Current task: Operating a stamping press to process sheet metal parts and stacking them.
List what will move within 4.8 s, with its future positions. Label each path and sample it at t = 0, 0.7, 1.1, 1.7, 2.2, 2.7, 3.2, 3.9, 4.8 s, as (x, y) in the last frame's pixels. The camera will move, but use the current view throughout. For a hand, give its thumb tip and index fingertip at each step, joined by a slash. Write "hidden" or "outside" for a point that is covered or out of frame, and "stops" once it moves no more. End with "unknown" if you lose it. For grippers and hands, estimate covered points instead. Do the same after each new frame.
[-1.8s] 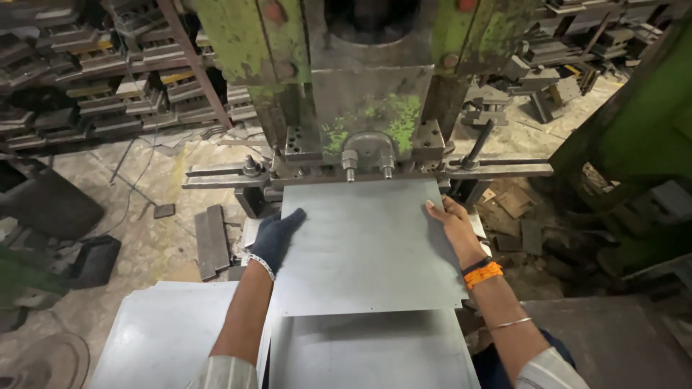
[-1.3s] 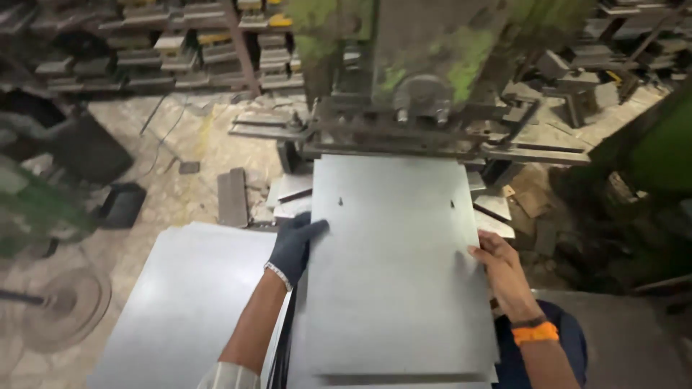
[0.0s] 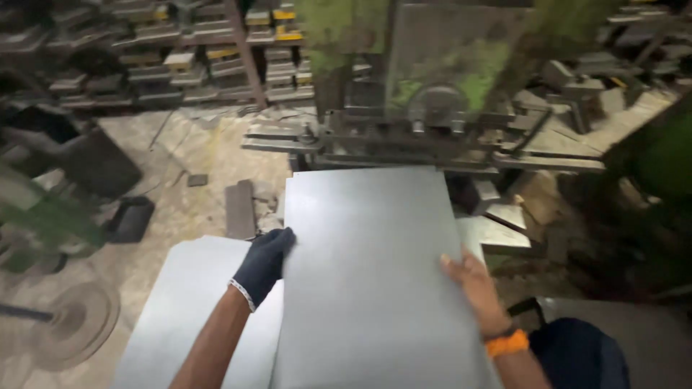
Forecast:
grey metal sheet: (373, 276) (424, 234) (426, 227) (433, 219) (428, 214) (428, 220) (425, 245) (454, 365) (454, 365)
grey metal sheet: (195, 313) (195, 313) (195, 313) (195, 313) (195, 313) (195, 313) (195, 313) (211, 353) (414, 252)
left hand: (286, 235)/(292, 237) (354, 211)/(347, 201) (344, 210)/(344, 204) (354, 193)/(347, 195) (354, 191)/(346, 197) (353, 189)/(346, 192) (350, 218)/(343, 212) (181, 289)/(149, 317) (327, 216)/(328, 213)
right hand: (446, 259)/(442, 245) (484, 199)/(483, 191) (486, 203)/(487, 203) (491, 191)/(489, 189) (488, 195)/(496, 197) (484, 195)/(488, 194) (493, 231)/(493, 226) (301, 301)/(296, 290) (492, 251)/(488, 238)

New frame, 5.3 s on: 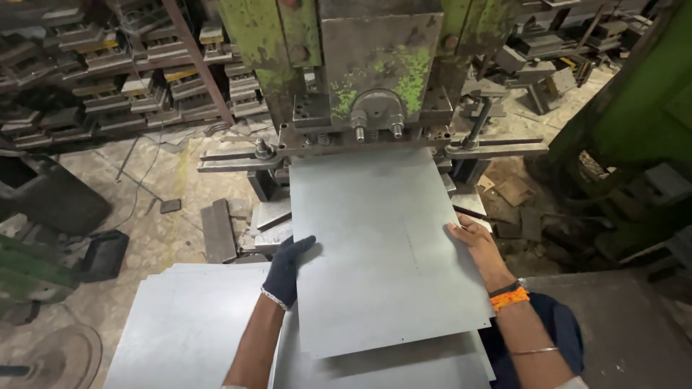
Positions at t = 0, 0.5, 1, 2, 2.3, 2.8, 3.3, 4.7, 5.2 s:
grey metal sheet: (381, 243) (376, 230) (368, 218) (373, 225) (375, 220) (351, 298) (372, 339) stops
grey metal sheet: (189, 326) (189, 326) (189, 326) (189, 326) (189, 326) (189, 326) (160, 387) (367, 230) (364, 224)
left hand: (313, 246)/(311, 233) (305, 213)/(303, 204) (307, 206)/(301, 206) (311, 199)/(305, 206) (315, 200)/(308, 197) (206, 265)/(200, 256) (94, 341)/(79, 373) (296, 215)/(292, 204) (303, 202)/(294, 204)
right hand: (450, 225)/(449, 218) (439, 197)/(438, 192) (430, 189)/(433, 186) (435, 190)/(435, 187) (435, 194)/(435, 177) (376, 256)/(383, 232) (276, 327)/(275, 293) (420, 199)/(422, 191) (420, 193)/(422, 185)

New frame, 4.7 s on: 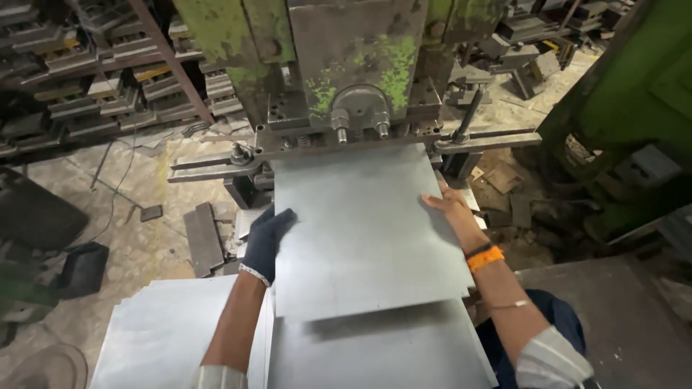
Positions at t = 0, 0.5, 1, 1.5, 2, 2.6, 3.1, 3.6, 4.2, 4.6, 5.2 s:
grey metal sheet: (365, 227) (362, 221) (361, 222) (365, 221) (360, 223) (364, 217) (355, 302) (367, 311) stops
grey metal sheet: (173, 337) (173, 337) (173, 337) (173, 337) (173, 337) (173, 337) (173, 337) (178, 388) (218, 321) (353, 263) (354, 218)
left hand: (290, 216)/(285, 204) (296, 201)/(288, 203) (296, 201)/(288, 207) (297, 201)/(290, 210) (294, 203)/(287, 210) (301, 191)/(291, 192) (272, 277)/(266, 270) (126, 340)/(84, 363) (116, 265)/(124, 282) (258, 215)/(268, 220) (282, 220)/(279, 210)
right hand: (420, 193)/(421, 184) (419, 186)/(420, 178) (420, 183)/(424, 183) (421, 181)/(433, 180) (423, 182)/(426, 182) (425, 177)/(426, 174) (427, 258)/(441, 252) (247, 341)/(243, 326) (314, 318)/(307, 295) (425, 254)/(425, 223) (418, 186)/(420, 172)

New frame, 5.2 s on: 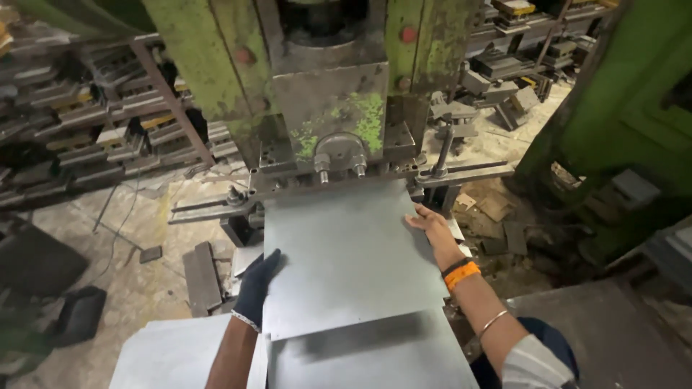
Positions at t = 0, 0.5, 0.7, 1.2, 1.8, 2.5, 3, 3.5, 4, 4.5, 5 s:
grey metal sheet: (348, 254) (348, 253) (349, 254) (352, 264) (351, 302) (359, 374) stops
grey metal sheet: (173, 357) (173, 357) (173, 357) (173, 357) (173, 357) outside (230, 341) (345, 298) (345, 253) stops
left hand: (277, 259)/(275, 249) (283, 252)/(277, 249) (281, 253)/(276, 249) (284, 247)/(279, 245) (268, 294)/(264, 293) outside (140, 283)/(144, 301) (258, 266)/(265, 267) (279, 249)/(273, 247) (279, 245)/(273, 248) (279, 249)/(274, 254)
right hand: (408, 220)/(410, 207) (407, 219)/(405, 208) (407, 218)/(405, 210) (411, 218)/(412, 214) (417, 271)/(422, 266) (250, 365)/(243, 362) (319, 334)/(319, 310) (415, 306)/(411, 287) (406, 233)/(407, 223) (399, 226)/(401, 220) (400, 222)/(400, 221)

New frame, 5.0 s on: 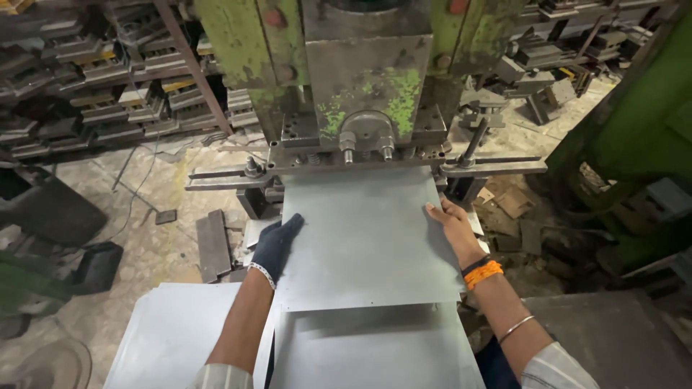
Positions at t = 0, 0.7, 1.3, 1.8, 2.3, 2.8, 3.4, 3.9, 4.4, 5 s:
grey metal sheet: (365, 236) (367, 254) (368, 350) hidden hidden hidden hidden hidden hidden hidden
stack of punched metal sheets: hidden hidden hidden (377, 347) (383, 357) (378, 346) (375, 332) (386, 336) (427, 357) (590, 385)
left hand: (300, 222)/(294, 226) (309, 235)/(296, 232) (301, 312)/(274, 283) (312, 297)/(273, 267) (381, 248)/(363, 230) (352, 256)/(341, 231) (322, 285)/(298, 279) (300, 303)/(300, 306) unknown
right hand: (427, 206)/(427, 205) (433, 228)/(437, 212) (431, 289)/(449, 275) (410, 292)/(443, 266) outside (414, 325)/(436, 307) (421, 279)/(436, 274) (433, 286)/(439, 296) (487, 341)/(475, 347) (653, 359)/(667, 363)

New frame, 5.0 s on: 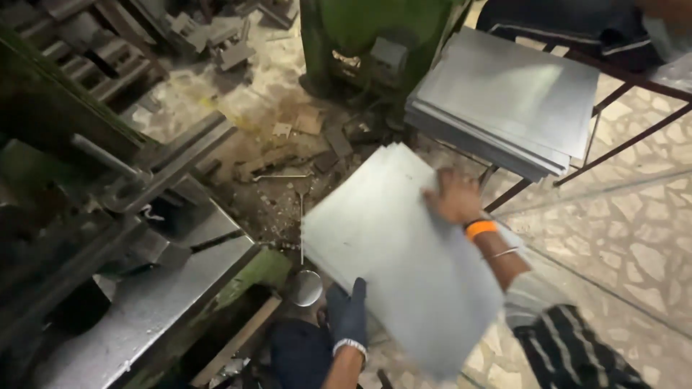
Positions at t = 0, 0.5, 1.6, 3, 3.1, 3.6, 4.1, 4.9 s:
stack of punched metal sheets: (405, 254) (424, 235) (441, 220) (437, 246) stops
left hand: (357, 285)/(351, 295) (362, 285)/(362, 285) (404, 236)/(393, 249) (324, 250)/(329, 251) (292, 263)/(298, 260) outside outside outside
right hand: (423, 192)/(435, 180) (416, 211)/(425, 184) (439, 168)/(463, 160) (319, 241)/(319, 225) (285, 266)/(283, 259) outside outside (229, 282)/(226, 263)

